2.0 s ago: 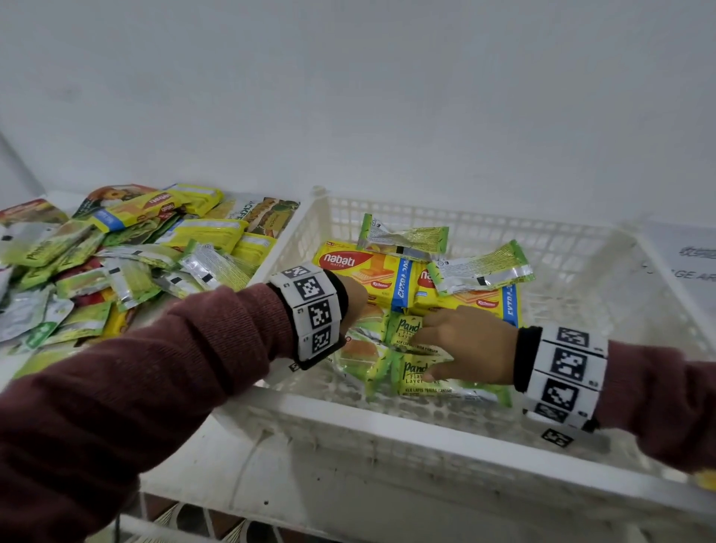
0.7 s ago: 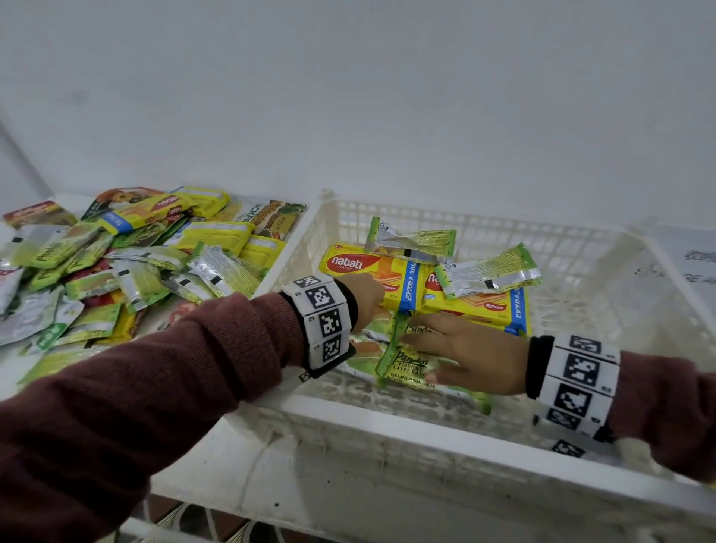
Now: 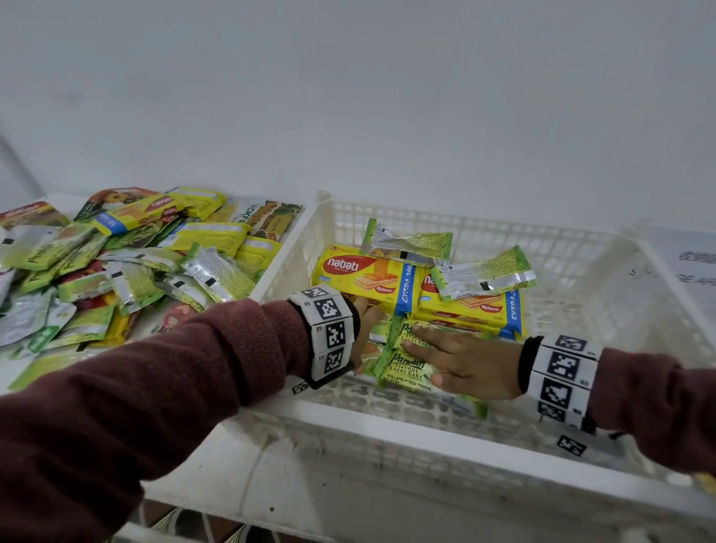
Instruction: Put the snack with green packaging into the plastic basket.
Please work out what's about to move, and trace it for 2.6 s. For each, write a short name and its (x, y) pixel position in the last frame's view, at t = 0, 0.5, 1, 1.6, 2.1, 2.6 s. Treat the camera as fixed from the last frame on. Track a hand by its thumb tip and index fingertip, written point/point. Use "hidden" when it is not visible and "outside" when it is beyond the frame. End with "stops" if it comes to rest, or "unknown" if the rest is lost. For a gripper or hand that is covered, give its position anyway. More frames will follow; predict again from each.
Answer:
green Pandan cake packet: (407, 243) (424, 247) (421, 258) (385, 225) (374, 249) (368, 273)
green Pandan cake packet: (483, 275) (462, 277) (438, 275) (512, 253) (494, 277) (432, 343)
green Pandan cake packet: (367, 360) (338, 353) stops
left hand: (360, 369)/(375, 312) (403, 237)/(404, 220) (392, 247)/(411, 244) (364, 221)/(377, 218) (394, 255)/(376, 251) (356, 269)/(389, 241)
right hand: (422, 374)/(404, 332) (457, 284)/(444, 254) (469, 280)/(435, 265) (507, 224)/(501, 221) (501, 262)/(510, 245) (444, 330)/(434, 321)

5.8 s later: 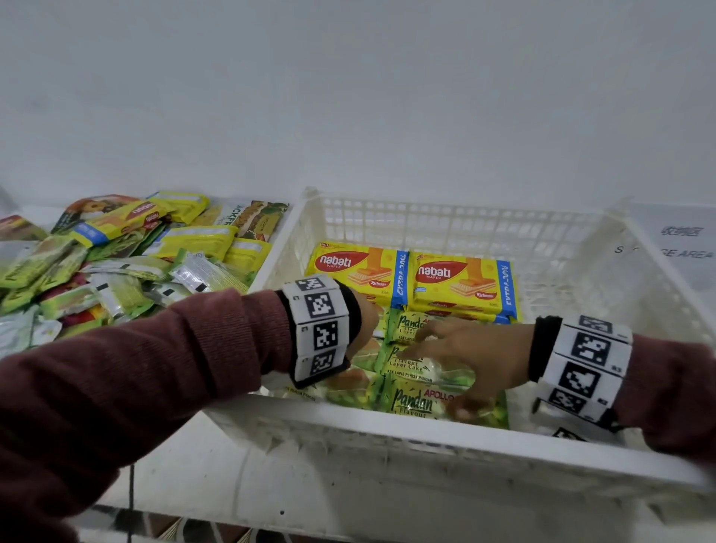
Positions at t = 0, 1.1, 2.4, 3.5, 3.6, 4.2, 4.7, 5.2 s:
green Pandan cake packet: (336, 389) (314, 374) hidden hidden hidden hidden hidden hidden
bunch of green snack packets: hidden hidden hidden hidden (147, 274) (143, 262) (168, 272) (186, 302)
bunch of green and silver snack packets: (205, 275) (205, 275) (205, 275) (205, 275) (205, 275) (211, 258) (221, 251) (227, 266)
left hand: (351, 347)/(357, 322) (300, 209)/(295, 197) (286, 265)/(284, 226) (102, 294)/(138, 242) (107, 294)/(148, 249) (123, 264)/(115, 262) (132, 276)/(168, 258) (161, 296)/(173, 283)
right hand: (453, 400)/(391, 348) (323, 383)/(304, 336) (326, 397)/(286, 374) (174, 282)/(198, 248) (196, 297)/(212, 269) (204, 274)/(226, 235) (210, 252)/(215, 242) (216, 276)/(226, 234)

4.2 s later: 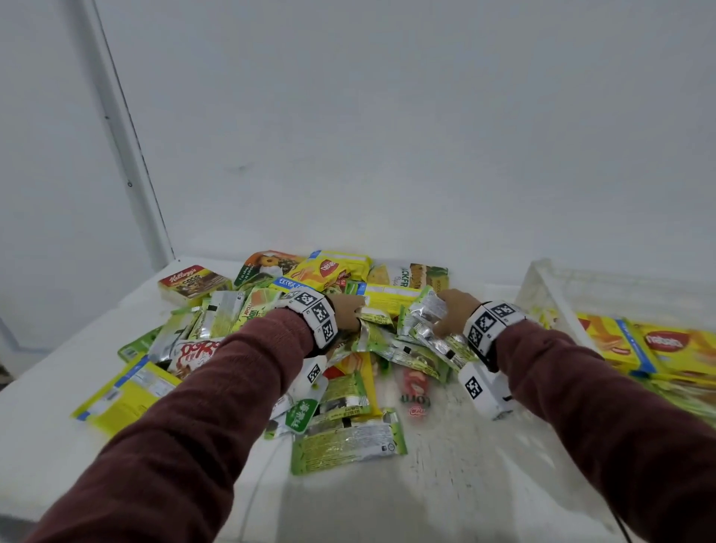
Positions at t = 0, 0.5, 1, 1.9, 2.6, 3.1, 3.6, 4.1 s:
bunch of green snack packets: (378, 318) (414, 330) (418, 360) (542, 206) (661, 308) (627, 330) (634, 339) hidden
bunch of green and silver snack packets: (425, 317) (449, 311) (439, 325) (627, 148) (695, 297) (663, 324) (683, 332) hidden
left hand: (354, 319)/(355, 316) (392, 331)/(404, 316) (400, 353)/(399, 340) (527, 206)/(511, 181) (647, 299)/(640, 284) (608, 350)/(615, 302) (613, 334)/(620, 304) (650, 332)/(641, 290)
right hand: (435, 332)/(439, 295) (444, 311)/(449, 302) (443, 335)/(435, 295) (631, 162)/(653, 137) (708, 302)/(692, 286) (684, 353)/(647, 307) (707, 351)/(678, 324) outside

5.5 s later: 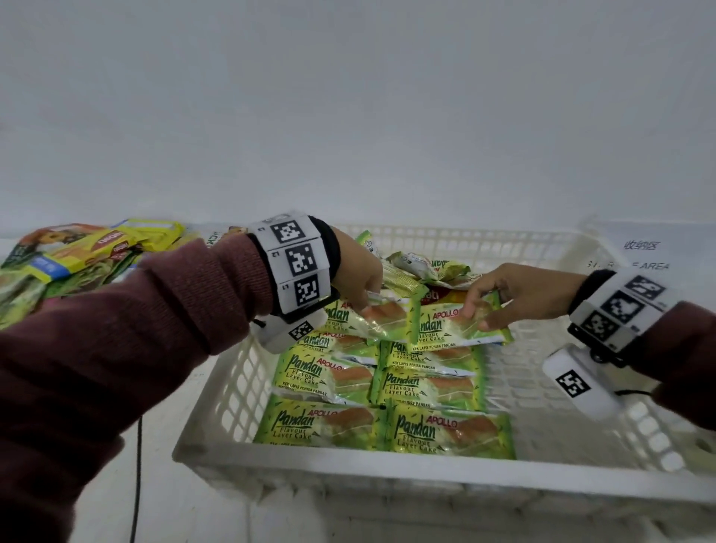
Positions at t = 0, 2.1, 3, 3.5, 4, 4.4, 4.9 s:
green Pandan cake packet: (369, 317) (361, 357) (352, 351) (347, 348) stops
green Pandan cake packet: (459, 325) (426, 352) (431, 350) stops
green Pandan cake packet: (363, 305) (363, 305) (363, 305) (343, 290) (328, 279) (348, 282) (379, 287)
green Pandan cake packet: hidden (373, 266) (373, 266) (373, 266) (360, 263) (391, 258) (435, 245)
left hand: (373, 310)/(357, 310) (331, 362)/(321, 364) unknown
right hand: (470, 333)/(463, 323) (427, 364)/(392, 347) (383, 381)/(353, 361) (400, 309)/(370, 306) (402, 288)/(378, 274) (403, 246)/(387, 246) (447, 202)/(435, 214)

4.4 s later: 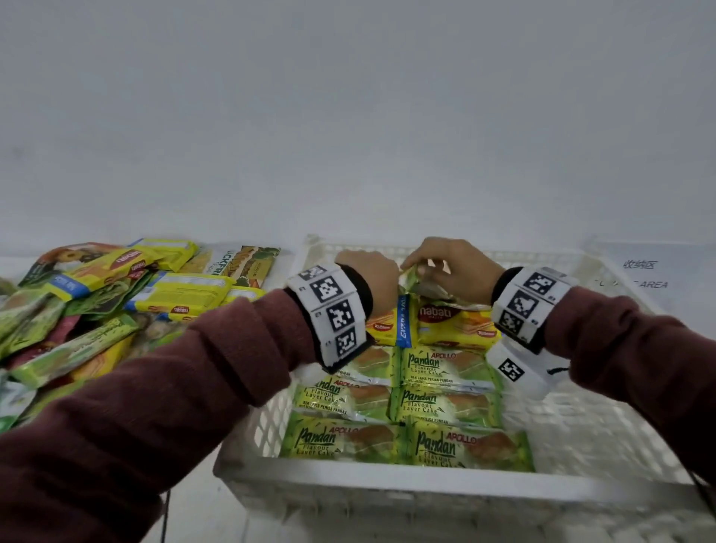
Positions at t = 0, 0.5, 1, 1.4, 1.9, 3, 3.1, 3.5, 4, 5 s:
green Pandan cake packet: (370, 300) (401, 305) (377, 390) (378, 403) (369, 401) (358, 402) stops
green Pandan cake packet: (412, 279) (455, 267) (465, 394) (466, 400) (467, 403) (450, 407) stops
green Pandan cake packet: (436, 287) (436, 287) (436, 287) (436, 287) (436, 287) (444, 292) (442, 300) (440, 310) (444, 313) (388, 298)
green Pandan cake packet: (489, 301) (489, 301) (489, 301) (489, 301) (489, 301) (487, 302) (486, 312) (488, 306) (493, 265) (456, 435)
left hand: (391, 280)/(380, 283) (417, 290)/(394, 275) (375, 363)/(364, 342) (362, 398)/(375, 373) (359, 394)/(364, 369) (434, 265)/(431, 273) (434, 273)/(429, 280) (435, 308)/(423, 294) (436, 306)/(448, 290) (389, 295)/(397, 267)
right hand: (418, 266)/(402, 266) (462, 226)/(452, 237) (427, 355)/(414, 348) (454, 396)/(414, 372) (462, 391)/(410, 374) (497, 284)/(530, 302) (493, 289)/(530, 307) (494, 306)/(517, 313) (499, 257)/(504, 246) (449, 448)/(404, 428)

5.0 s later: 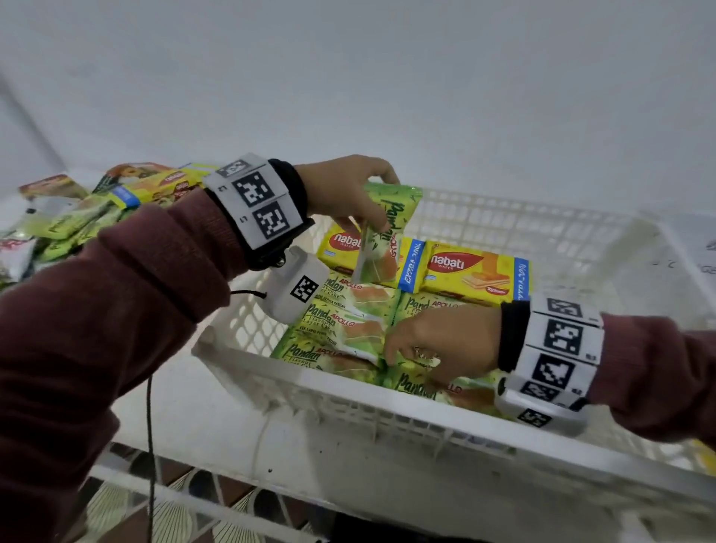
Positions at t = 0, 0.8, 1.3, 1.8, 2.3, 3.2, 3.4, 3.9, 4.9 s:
green Pandan cake packet: (384, 233) (341, 361) (355, 369) (339, 366) (339, 365) (323, 359) stops
green Pandan cake packet: (431, 375) (458, 395) (451, 393) (441, 391) stops
left hand: (386, 230)/(399, 202) (349, 348)/(352, 324) (352, 363)/(357, 358) (341, 343)/(360, 321) (361, 331)/(366, 319) (318, 238)/(316, 200) (303, 239)/(322, 199) (305, 239)/(325, 204) (302, 240)/(327, 211)
right hand: (421, 385)/(384, 360) (463, 387)/(401, 378) (457, 390)/(390, 366) (468, 387)/(390, 346) (455, 390)/(384, 351) (328, 370)/(272, 352) (328, 345)/(293, 304) (340, 351)/(301, 300) (444, 376)/(407, 308)

